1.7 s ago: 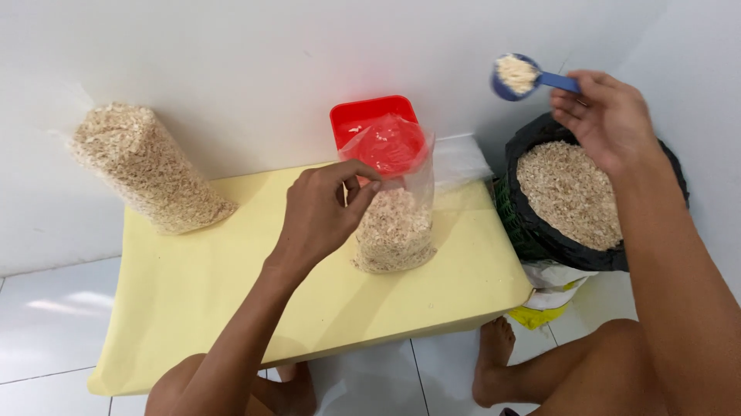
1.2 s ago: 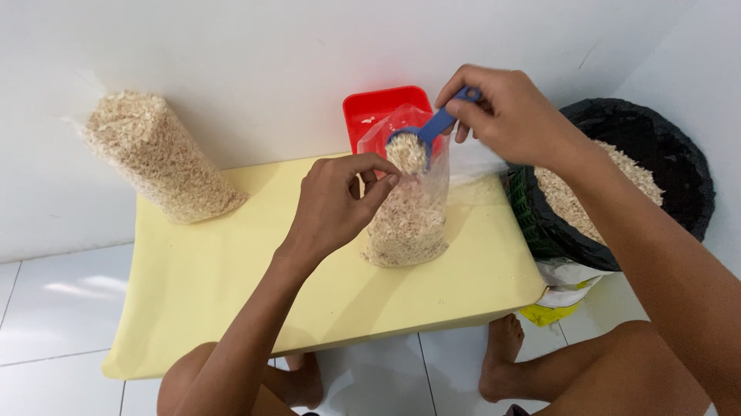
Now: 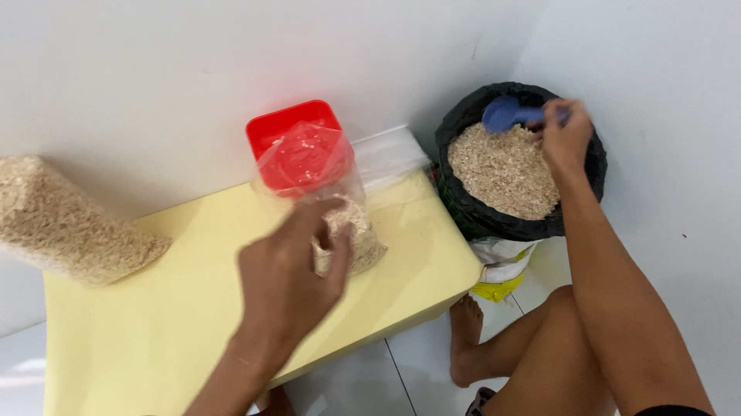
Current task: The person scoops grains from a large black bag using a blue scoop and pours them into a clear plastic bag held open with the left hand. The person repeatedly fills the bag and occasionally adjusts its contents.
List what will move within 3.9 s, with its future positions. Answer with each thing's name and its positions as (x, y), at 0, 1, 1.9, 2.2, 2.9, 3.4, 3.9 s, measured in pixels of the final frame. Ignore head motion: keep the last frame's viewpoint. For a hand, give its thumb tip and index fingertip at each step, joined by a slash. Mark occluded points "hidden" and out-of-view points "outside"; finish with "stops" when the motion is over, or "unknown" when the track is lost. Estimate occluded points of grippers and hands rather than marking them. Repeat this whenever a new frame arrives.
blue plastic scoop: (515, 114) (512, 164) (501, 166) (500, 161) (515, 138) (494, 87) (316, 100)
partly filled clear plastic bag: (328, 208) (328, 208) (328, 208) (328, 208) (328, 208) (328, 208) (312, 223)
left hand: (342, 226)/(338, 202) (466, 199)/(440, 173) (465, 201)/(439, 176) (467, 201)/(440, 174) (361, 194)/(360, 170) (207, 187)/(212, 188) (213, 211)/(209, 196)
right hand: (547, 107)/(547, 104) (520, 151)/(516, 154) (530, 150)/(527, 150) (529, 146)/(527, 145) (553, 131)/(545, 127) (537, 70)/(525, 64) (348, 53)/(331, 54)

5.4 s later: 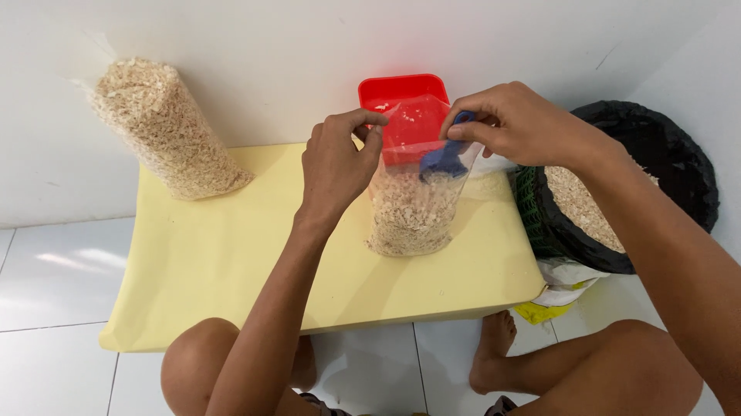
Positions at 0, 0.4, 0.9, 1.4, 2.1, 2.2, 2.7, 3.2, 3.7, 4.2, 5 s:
blue plastic scoop: (447, 155) (433, 173) (432, 162) (438, 125) (595, 164) (592, 169) (587, 177) (590, 171) (594, 183) (583, 182) (584, 182)
partly filled clear plastic bag: (417, 188) (416, 188) (412, 187) (412, 186) (412, 171) stops
left hand: (369, 137)/(385, 126) (371, 141)/(387, 126) (372, 141)/(386, 129) (372, 135)/(380, 127) (553, 154)/(553, 152) (564, 168)/(557, 165) (536, 175)/(523, 171) (534, 177)/(531, 149) stops
right hand: (457, 130)/(443, 137) (445, 150)/(432, 146) (436, 149)/(436, 151) (463, 98)/(458, 97) (644, 146)/(632, 148) (629, 152)/(621, 155) (605, 158)/(596, 163) (602, 178)/(596, 174) (611, 173)/(603, 175) (621, 172)/(601, 175) (633, 176)/(613, 181)

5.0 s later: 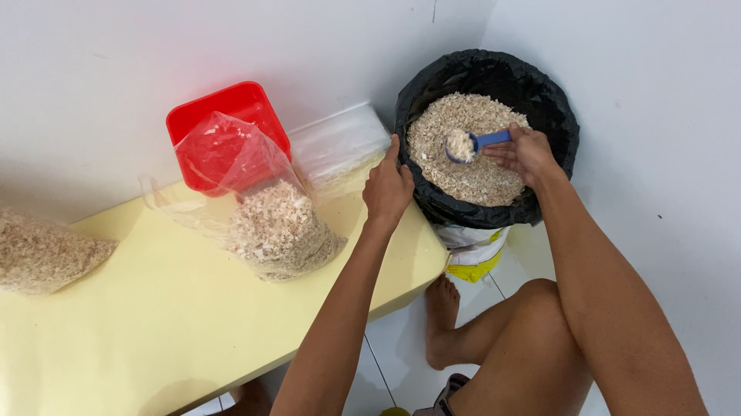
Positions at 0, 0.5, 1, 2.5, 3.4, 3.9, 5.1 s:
blue plastic scoop: (472, 143) (487, 128) (513, 97) (137, 237) (443, 121) (458, 142) (460, 152)
partly filled clear plastic bag: (261, 205) (261, 205) (261, 205) (243, 232) (247, 221) stops
left hand: (401, 170)/(393, 139) (416, 176)/(378, 145) (226, 260)/(222, 233) (91, 273)/(90, 277) (121, 242)/(115, 239) (359, 230)/(347, 266) (401, 169)/(392, 165)
right hand: (514, 124)/(500, 134) (530, 116)/(516, 123) (564, 87)/(545, 86) (96, 194)/(132, 210) (491, 96)/(474, 108) (484, 116)/(475, 122) (468, 152)/(463, 152)

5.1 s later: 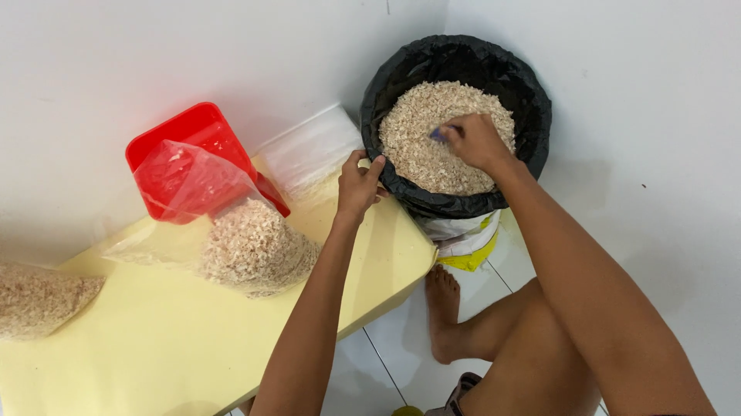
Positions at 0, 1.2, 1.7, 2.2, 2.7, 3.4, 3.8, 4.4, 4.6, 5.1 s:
blue plastic scoop: (439, 134) (442, 142) (443, 133) (446, 129) (454, 129) (462, 102) (443, 81) (255, 74) (177, 119) (121, 180)
partly filled clear plastic bag: (232, 225) (232, 225) (232, 225) (232, 225) (232, 225) (232, 225) (232, 225) (232, 225) (232, 225) (233, 248)
left hand: (381, 158)/(374, 156) (379, 160)/(372, 159) (381, 161)/(373, 161) (378, 160)/(371, 159) (382, 158)/(375, 164) (150, 230)/(151, 208) (23, 222)/(32, 216) (84, 224)/(95, 214) (106, 234)/(96, 213) (70, 232)/(73, 209)
right hand: (446, 133)/(442, 134) (460, 113)/(448, 131) (486, 101)/(466, 116) (487, 95)/(468, 112) (495, 92)/(479, 107) (515, 76)/(492, 85) (500, 59)/(477, 65) (308, 36)/(285, 51) (216, 64)/(200, 81) (131, 120)/(135, 138)

